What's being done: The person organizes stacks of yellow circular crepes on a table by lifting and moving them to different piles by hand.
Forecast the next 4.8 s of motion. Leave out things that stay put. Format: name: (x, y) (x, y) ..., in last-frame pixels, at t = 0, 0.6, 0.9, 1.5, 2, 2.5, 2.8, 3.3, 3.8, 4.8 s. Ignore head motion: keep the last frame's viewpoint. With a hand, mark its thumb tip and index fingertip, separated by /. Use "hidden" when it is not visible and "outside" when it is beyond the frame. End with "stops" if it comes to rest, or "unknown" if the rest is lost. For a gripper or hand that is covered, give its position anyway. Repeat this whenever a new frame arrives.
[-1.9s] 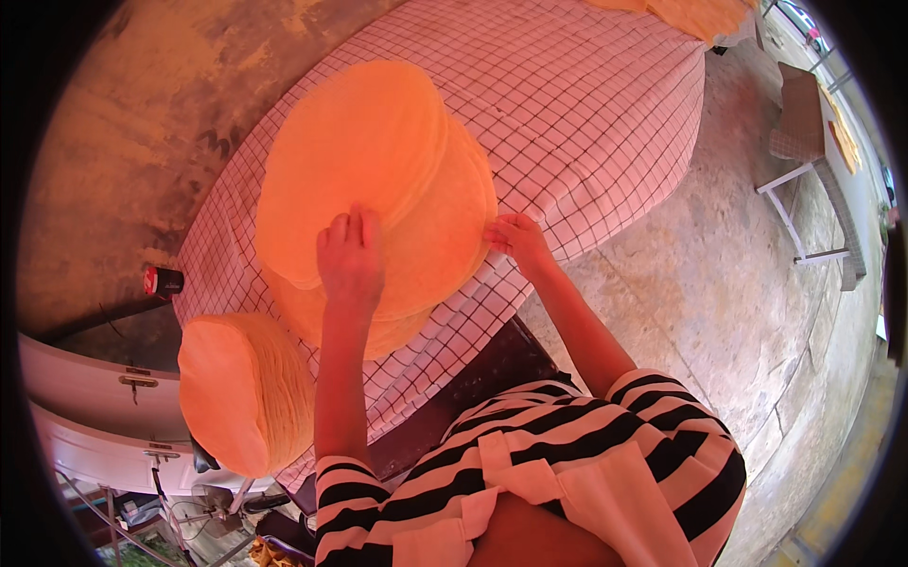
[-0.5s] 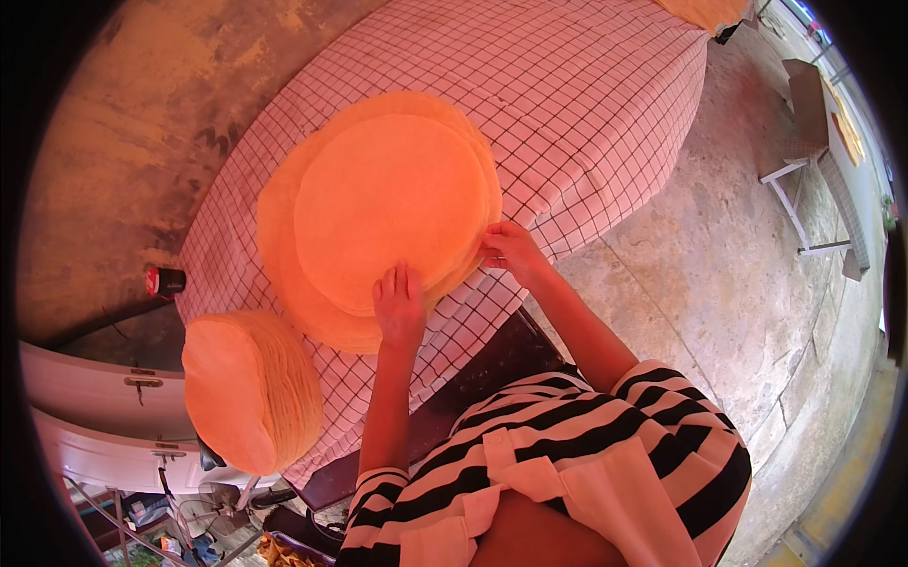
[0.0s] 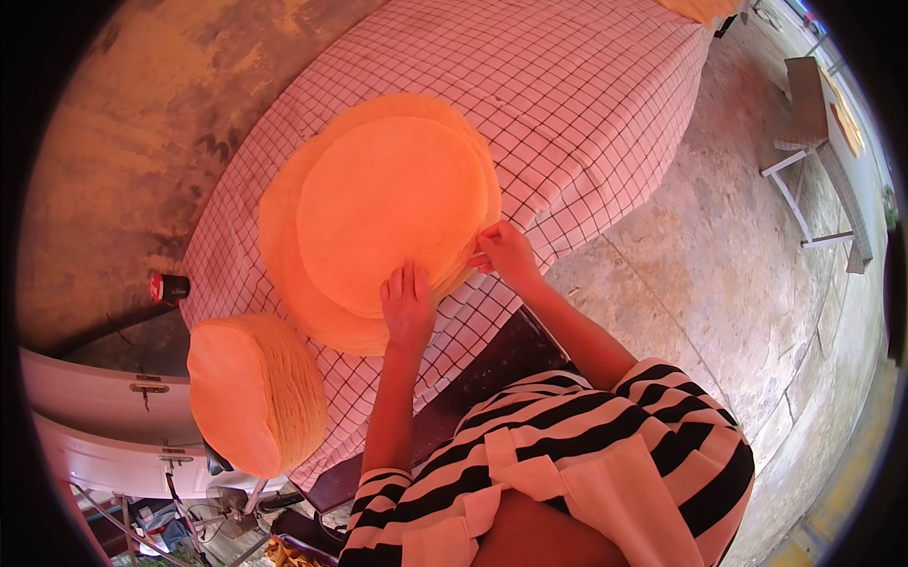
bunch of round yellow crepes: (393, 214) (392, 216) (390, 216) (391, 216) (390, 216) (388, 207) (342, 165) (388, 216) (362, 190) (400, 204)
left hand: (420, 283)/(418, 266) (421, 283)/(417, 267) (420, 283)/(416, 265) (418, 282)/(416, 264) (420, 283)/(417, 265) (389, 266)/(390, 248) (330, 242)/(328, 220) (412, 295)/(409, 276) (364, 252)/(360, 230) (448, 276)/(440, 252)
right hand: (480, 235)/(480, 240) (478, 248)/(481, 237) (474, 253)/(478, 237) (491, 249)/(492, 240) (486, 247)/(483, 239) (485, 243)/(489, 235) (488, 242)/(492, 236) (468, 245)/(467, 243) (509, 225)/(508, 223) (492, 231)/(487, 228)

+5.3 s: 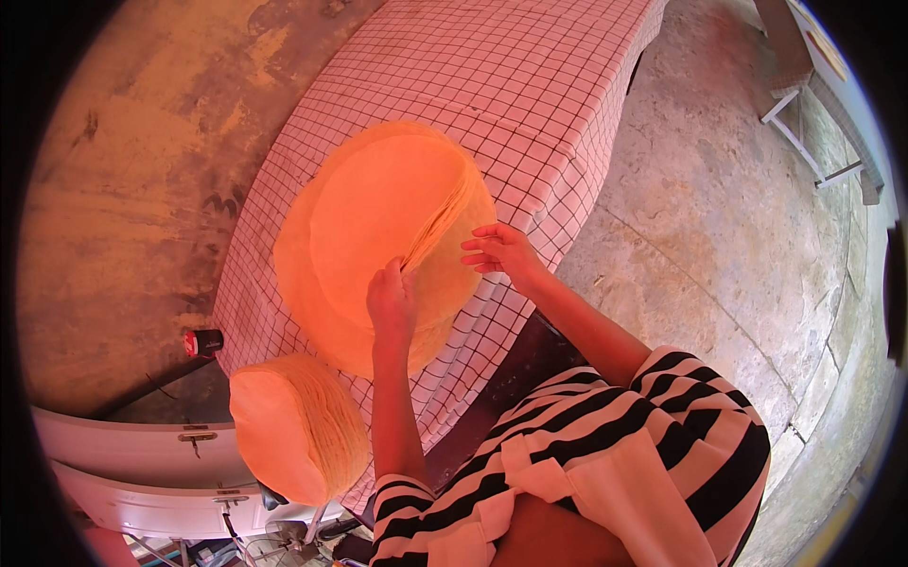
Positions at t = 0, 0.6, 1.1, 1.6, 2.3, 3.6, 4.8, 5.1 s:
bunch of round yellow crepes: (386, 220) (401, 241) (437, 306) (427, 304) (275, 437) (281, 433) (269, 437) (269, 437)
bunch of round yellow crepes: hidden hidden hidden hidden (360, 282) (360, 282) (356, 206) (397, 248)
left hand: (413, 273)/(401, 259) (394, 346)/(395, 335) (388, 400)/(383, 391) (372, 371)/(368, 368) (275, 499)/(270, 496) (297, 498)/(283, 500) (361, 277)/(361, 256) (436, 307)/(432, 292)
right hand: (483, 237)/(477, 235) (528, 203)/(504, 215) (522, 279)/(519, 266) (504, 262)/(507, 247) (262, 404)/(261, 387) (342, 377)/(342, 364) (498, 260)/(501, 257) (485, 264)/(488, 260)

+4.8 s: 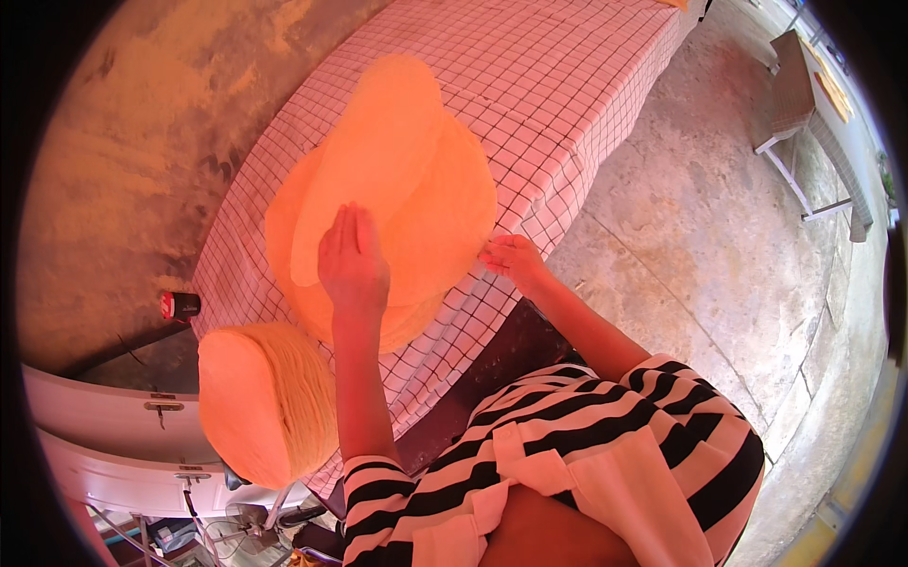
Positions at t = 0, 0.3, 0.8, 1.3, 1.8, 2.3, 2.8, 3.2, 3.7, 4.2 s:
bunch of round yellow crepes: (366, 167) (394, 221) (394, 212) (363, 183) (371, 181) (372, 179) (346, 156) (359, 183) (369, 177) (355, 172)
left hand: (362, 236)/(366, 214) (427, 283)/(425, 267) (448, 265)/(443, 248) (364, 238)/(368, 219) (388, 238)/(386, 222) (398, 232)/(393, 215) (332, 203)/(332, 184) (380, 230)/(380, 216) (400, 217)/(400, 206) (368, 208)/(365, 190)
right hand: (492, 243)/(494, 241) (479, 245)/(481, 243) (472, 242)/(471, 240) (478, 208)/(474, 208) (458, 192)/(458, 193) (435, 198)/(436, 195) (446, 182)/(445, 180) (454, 178)/(454, 180) (449, 185)/(453, 179) (444, 176)/(450, 170)

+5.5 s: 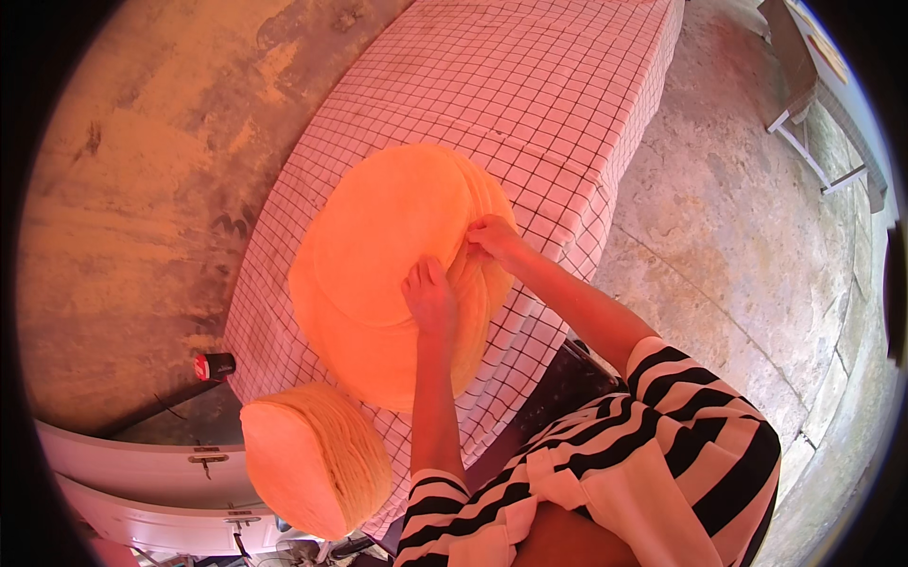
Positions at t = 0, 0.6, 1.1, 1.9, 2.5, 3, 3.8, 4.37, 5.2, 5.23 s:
bunch of round yellow crepes: (390, 234) (346, 201) (389, 234) (392, 231) (394, 232) (393, 234) (382, 226) (396, 223) (386, 219) (393, 226)
left hand: (438, 272)/(431, 256) (361, 254)/(362, 236) (424, 287)/(418, 271) (418, 283)/(419, 270) (426, 279)/(427, 268) (426, 279)/(426, 266) (401, 270)/(397, 251) (433, 272)/(432, 258) (406, 272)/(402, 257) (414, 279)/(411, 264)
right hand: (466, 232)/(468, 229) (483, 220)/(485, 216) (460, 234)/(458, 231) (484, 217)/(489, 212) (485, 221)/(487, 221) (484, 222)/(484, 226) (465, 215)/(463, 219) (482, 214)/(483, 223) (501, 196)/(502, 200) (504, 201)/(505, 204)

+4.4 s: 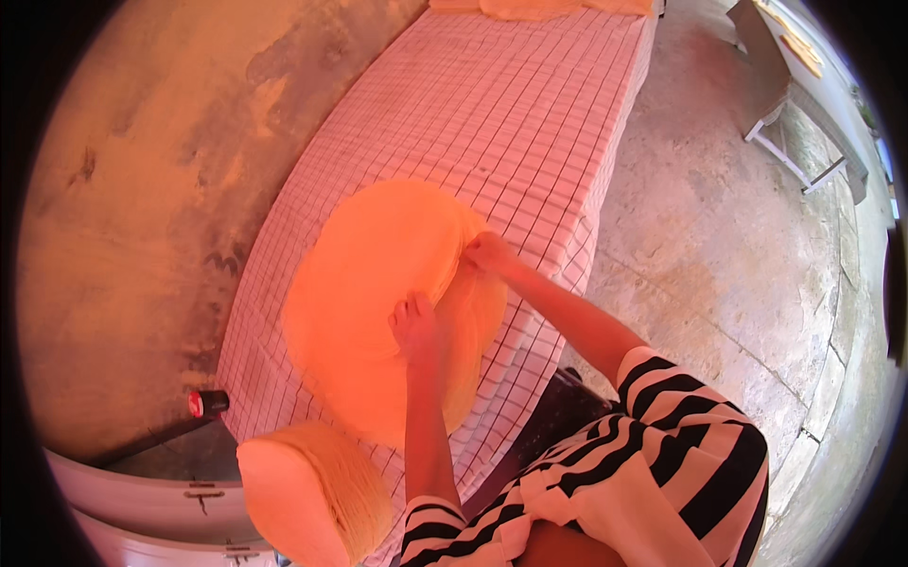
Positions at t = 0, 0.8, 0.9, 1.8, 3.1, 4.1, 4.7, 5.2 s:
bunch of round yellow crepes: (386, 262) (375, 261) (383, 268) (383, 269) (387, 276) (390, 282) (365, 286) (447, 364)
left hand: (424, 309)/(423, 296) (398, 312)/(393, 297) (406, 317)/(402, 303) (436, 300)/(425, 286) (435, 316)/(425, 301) (414, 340)/(410, 327) (356, 324)/(353, 304) (438, 440)/(426, 430)
right hand: (470, 250)/(472, 258) (488, 231)/(489, 235) (491, 236)/(492, 239) (452, 239)/(454, 244) (449, 282)/(449, 280) (456, 285)/(454, 281) (454, 255)/(450, 259) (519, 320)/(523, 302)

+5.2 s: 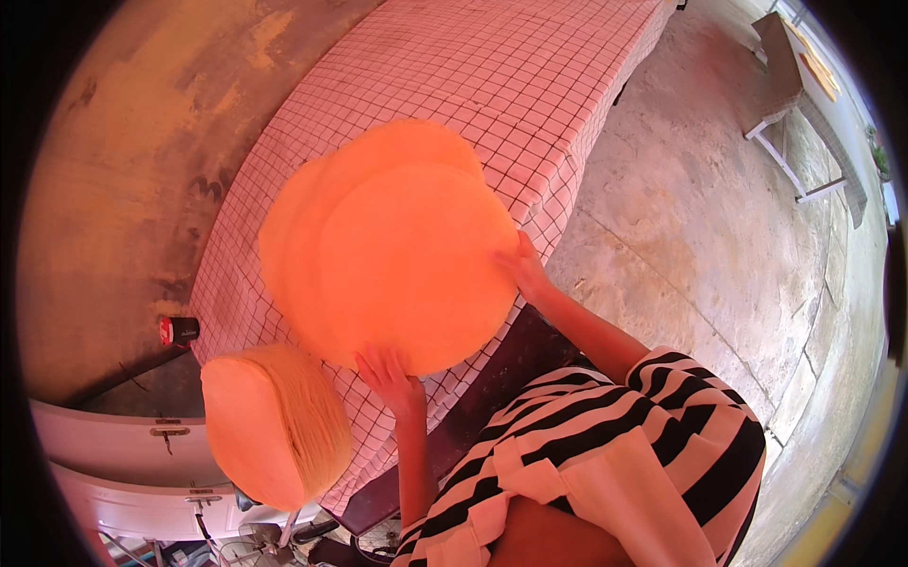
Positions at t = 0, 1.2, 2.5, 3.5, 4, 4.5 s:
bunch of round yellow crepes: (417, 268) (446, 268) (251, 432) stops
round yellow crepe: hidden hidden (341, 287) (341, 287) (361, 267) (324, 256)
left hand: (400, 363)/(389, 349) (384, 326)/(390, 330) (263, 489)/(266, 488) (322, 456)/(308, 454) (411, 330)/(395, 315) (326, 309)/(319, 292)
right hand: (494, 244)/(500, 229) (534, 222)/(537, 211) (236, 357)/(237, 341) (446, 274)/(442, 274) (440, 293)/(437, 289) (451, 276)/(448, 272)

